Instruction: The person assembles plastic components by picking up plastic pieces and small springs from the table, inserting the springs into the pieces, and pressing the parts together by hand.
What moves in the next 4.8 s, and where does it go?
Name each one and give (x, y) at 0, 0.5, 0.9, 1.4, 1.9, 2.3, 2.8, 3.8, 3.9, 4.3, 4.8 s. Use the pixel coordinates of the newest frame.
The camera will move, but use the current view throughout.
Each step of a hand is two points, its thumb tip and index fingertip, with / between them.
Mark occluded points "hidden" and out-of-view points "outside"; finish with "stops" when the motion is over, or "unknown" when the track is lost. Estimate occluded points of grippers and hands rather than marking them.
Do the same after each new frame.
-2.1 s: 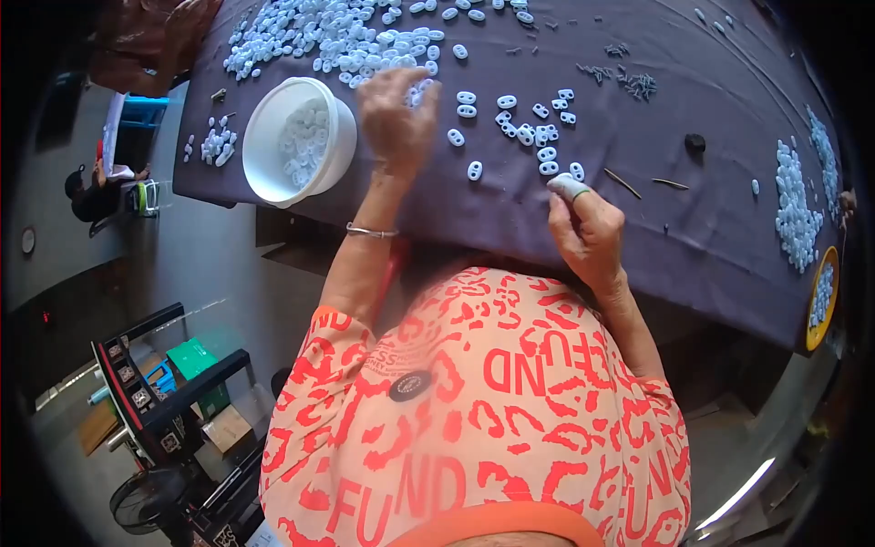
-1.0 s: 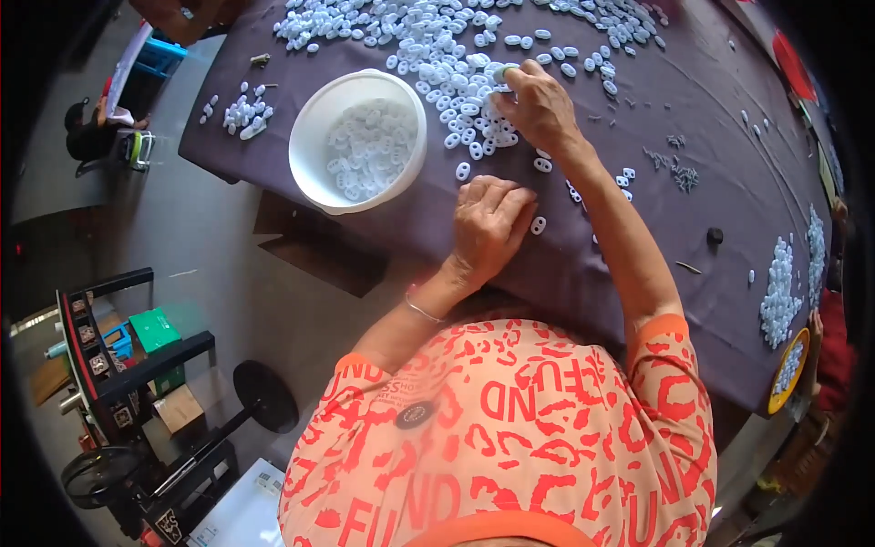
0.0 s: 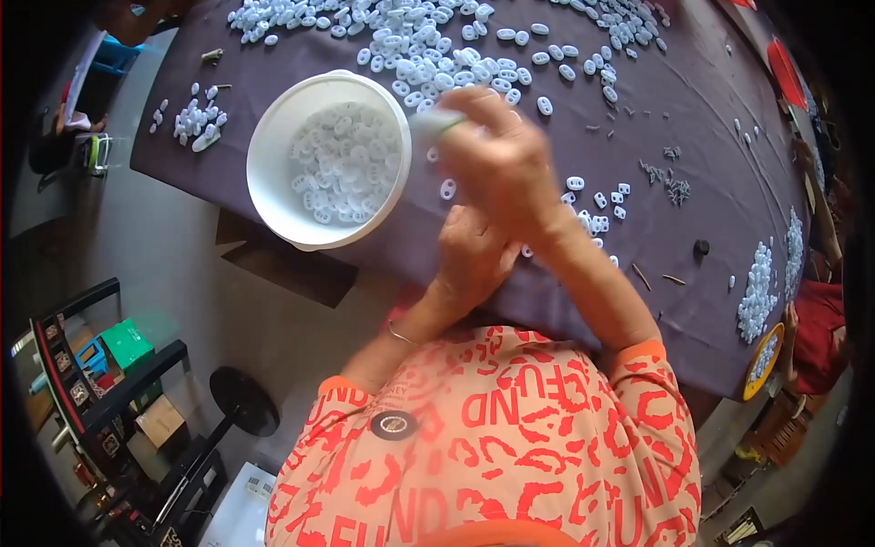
white oval plastic cord lock: (504, 153) (507, 155) (538, 151) (543, 154) (547, 158) (550, 161) (528, 134) hidden hidden hidden (551, 157)
white oval plastic cord lock: hidden hidden hidden hidden (507, 142) (532, 138) hidden hidden hidden hidden hidden
white oval plastic cord lock: hidden (470, 130) (470, 130) (470, 130) (470, 130) (470, 130) (470, 130) (470, 130) (470, 130) (469, 131) (521, 125)
right hand: (444, 143)/(433, 128) (515, 156)/(512, 139) (549, 153)/(537, 145) (546, 121)/(529, 122) (500, 150)/(511, 144) (540, 129)/(531, 135) (522, 98)/(515, 105) (525, 140)/(515, 138) (521, 142)/(514, 139) (472, 136)/(468, 118) (535, 122)/(522, 126)

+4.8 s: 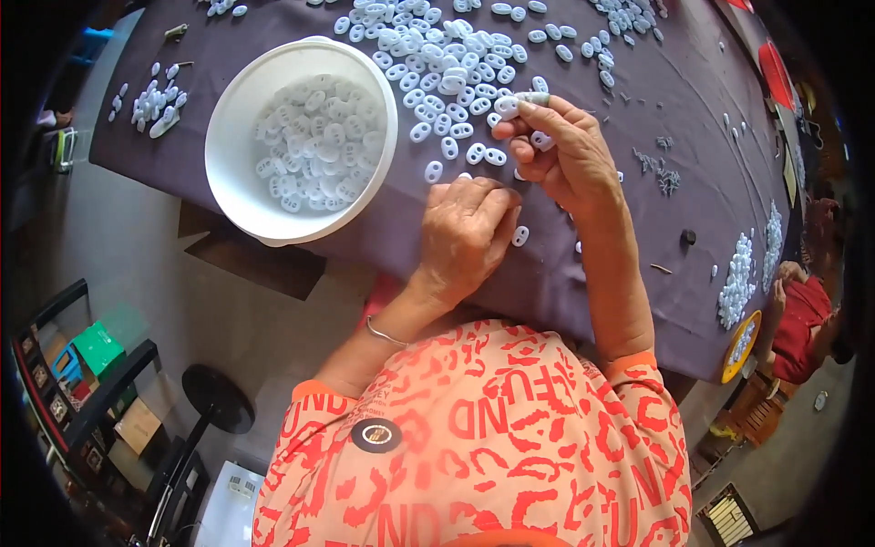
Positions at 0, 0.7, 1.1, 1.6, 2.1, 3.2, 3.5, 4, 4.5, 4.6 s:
white oval plastic shell: hidden hidden hidden hidden hidden hidden hidden (541, 128) (541, 128) (525, 155)
left hand: (511, 208)/(509, 203) (511, 227)/(508, 205) (511, 208)/(512, 204) (509, 208)/(510, 201) (506, 204)/(506, 199) (509, 212)/(508, 207) (499, 198)/(498, 192) (511, 213)/(511, 208) stops
right hand: (525, 103)/(510, 106) (311, 128)/(309, 118) (494, 112)/(480, 93) (531, 147)/(530, 132) (524, 146)/(525, 128) (495, 92)/(488, 85) (520, 114)/(512, 102) (559, 105)/(555, 88) (544, 143)/(540, 107) (529, 148)/(523, 115)

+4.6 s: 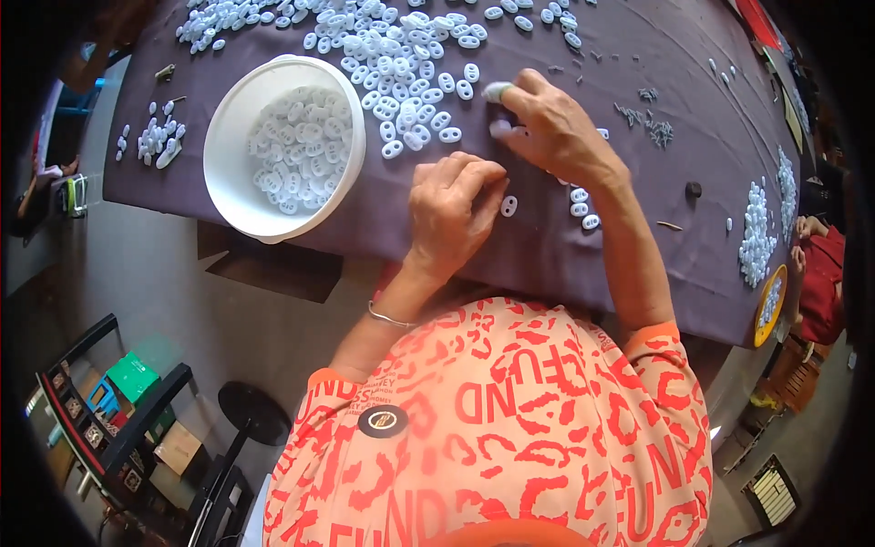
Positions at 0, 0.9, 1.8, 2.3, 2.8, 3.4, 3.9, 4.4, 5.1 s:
small white two-hole plastic insert: (603, 133) (603, 133) (603, 133) (596, 132) (594, 144) hidden hidden (671, 168) (656, 165)
white oval plastic shell: (500, 127) (493, 145) stops
left hand: (498, 181)/(496, 177) (497, 181)/(495, 175) (473, 177)/(473, 168) (478, 178)/(476, 169) (479, 178)/(480, 169) (479, 176)/(481, 169) (486, 173)/(487, 157) (609, 117)/(611, 91) (501, 98)/(507, 73)
right hand: (507, 121)/(494, 90) (545, 132)/(540, 118) (635, 205)/(638, 195) (595, 133)/(597, 121) (592, 141)/(600, 136) (561, 166)/(565, 160) (601, 172)/(606, 167) (653, 167)/(665, 168) (637, 169)/(648, 166)

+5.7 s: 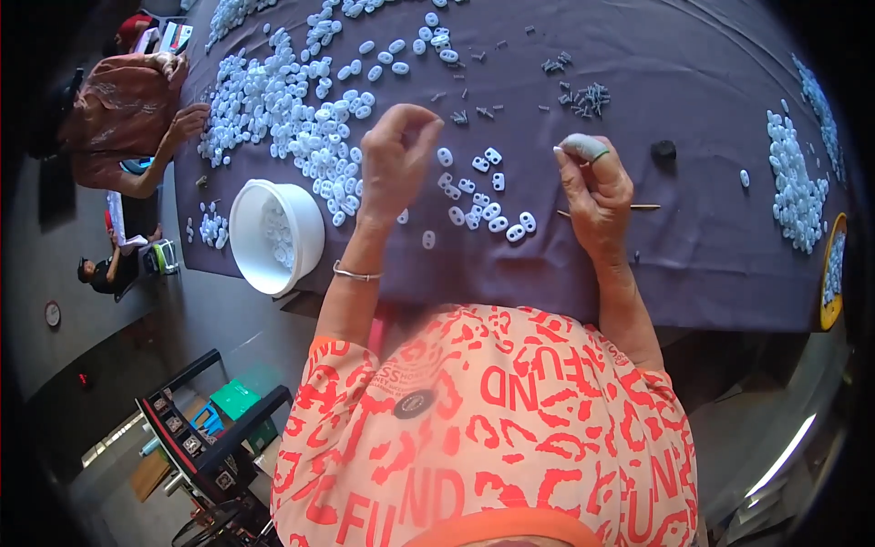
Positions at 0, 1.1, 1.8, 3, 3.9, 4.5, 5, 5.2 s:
small white two-hole plastic insert: (558, 149) (475, 260) (477, 262) (488, 239) (487, 246) (488, 246) (490, 243) (493, 240)
small metal spring: (440, 120) (471, 261) (470, 260) hidden (485, 251) (487, 249) stops
left hand: (441, 128)/(432, 119) (467, 272)/(456, 247) (471, 270)/(460, 248) (468, 240)/(468, 219) (477, 252)/(481, 248) (482, 251)/(486, 252) (482, 254)/(485, 247) (441, 237)/(430, 228)
right hand: (561, 155)/(566, 145) (489, 260)/(483, 248) (489, 260)/(484, 255) (497, 238)/(492, 237) (496, 248)/(492, 246) (498, 246)/(494, 248) (500, 242)/(499, 244) (501, 240)/(500, 241)

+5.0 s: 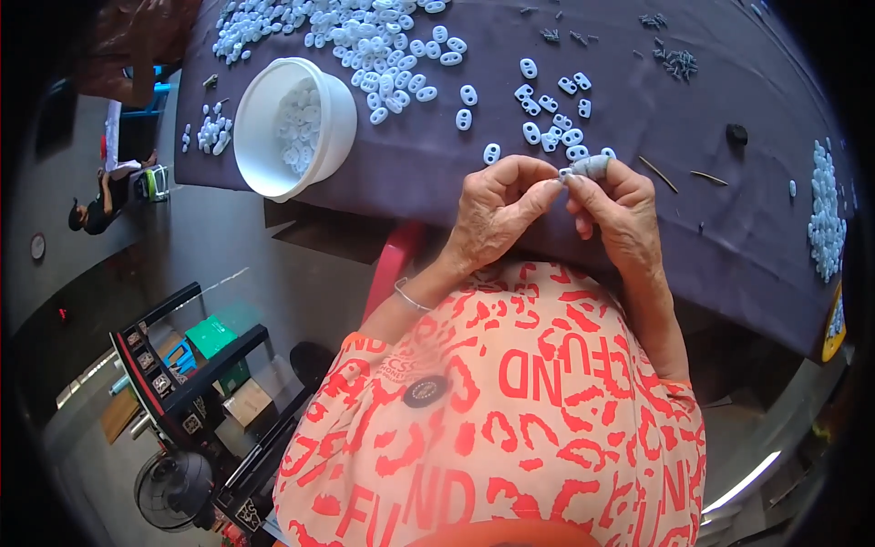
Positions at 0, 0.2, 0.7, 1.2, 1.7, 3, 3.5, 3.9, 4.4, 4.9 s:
small white two-hole plastic insert: (565, 174) (568, 171) (565, 171) (566, 178) (556, 183) (545, 192) (543, 187) (539, 174) (548, 194) (543, 199)
white oval plastic shell: (463, 119) (463, 119) (470, 114) (514, 168) (531, 189) (537, 198) (537, 192) (536, 181) (546, 200) (542, 203)
small metal spring: (561, 179) (557, 177) (553, 175) (552, 182) (543, 188) hidden hidden hidden hidden hidden
left hand: (550, 186)/(551, 180) (506, 157)/(494, 145) (470, 122)/(459, 110) (493, 161)/(506, 152) (513, 181)/(522, 174) (525, 194)/(529, 186) (528, 190)/(528, 183) (514, 173)/(520, 170) (526, 187)/(536, 185) (529, 195)/(536, 196)
right hand: (572, 176)/(567, 180) (574, 175)/(569, 178) (571, 174)/(567, 177) (574, 181)/(569, 182) (563, 188)/(560, 191) (554, 195)/(550, 203) (551, 190)/(547, 198) (541, 200)/(553, 174) (544, 211)/(564, 205) (540, 212)/(556, 208)

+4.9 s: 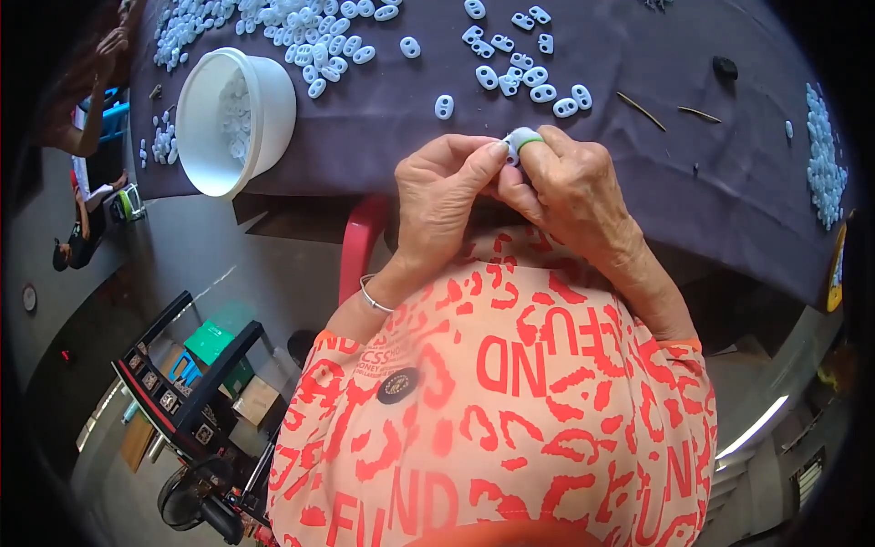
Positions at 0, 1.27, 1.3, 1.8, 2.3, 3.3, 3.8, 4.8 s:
small white two-hole plastic insert: (511, 149) (503, 133) (503, 134) (505, 140) (505, 137) (521, 129) (517, 135) (521, 145)
white oval plastic shell: (509, 153) (500, 136) (500, 137) (502, 143) (502, 140) (503, 143) (507, 147) (513, 154)
left hand: (493, 146)/(502, 147) (488, 130)/(494, 130) (487, 131)/(493, 130) (487, 138)/(495, 137) (490, 134)/(496, 133) (486, 134)/(498, 139) (489, 138)/(500, 138) (499, 146)/(507, 144)
right hand: (510, 164)/(527, 158) (500, 148)/(519, 148) (500, 149)/(518, 149) (504, 154)/(522, 153) (502, 151)/(520, 151) (528, 131)/(528, 139) (526, 137)/(527, 144) (530, 149)/(535, 155)

